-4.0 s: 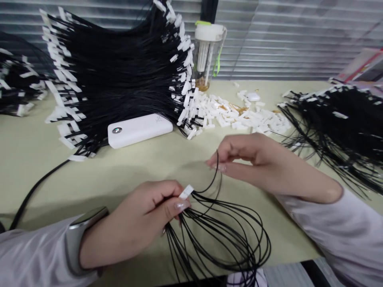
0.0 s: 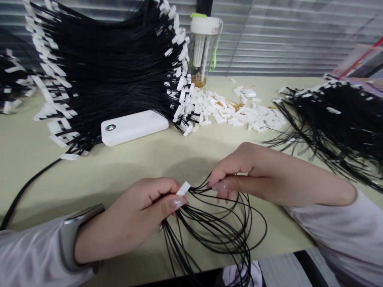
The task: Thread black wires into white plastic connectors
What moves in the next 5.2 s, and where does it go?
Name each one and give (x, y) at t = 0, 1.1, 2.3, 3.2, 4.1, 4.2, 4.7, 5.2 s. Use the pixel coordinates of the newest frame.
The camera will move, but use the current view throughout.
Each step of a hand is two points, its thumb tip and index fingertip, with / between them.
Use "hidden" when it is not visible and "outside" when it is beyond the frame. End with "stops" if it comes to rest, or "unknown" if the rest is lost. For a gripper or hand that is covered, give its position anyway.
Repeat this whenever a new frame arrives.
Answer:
looped black wire bundle with white connector: (211, 226) (208, 224) (208, 225) (205, 219) (207, 222) (208, 222) (208, 218) (205, 209)
left hand: (184, 196)/(181, 212) (183, 195)/(180, 211) (184, 194)/(183, 207) (184, 187)/(178, 206) (185, 189)/(180, 205) (186, 189)/(180, 205) (186, 187)/(182, 202) (180, 179)/(180, 189)
right hand: (222, 187)/(214, 198) (213, 191)/(205, 196) (227, 178)/(221, 185) (218, 187)/(202, 190) (219, 191)/(226, 200) (222, 191)/(226, 200) (224, 180)/(225, 191) (220, 171)/(218, 177)

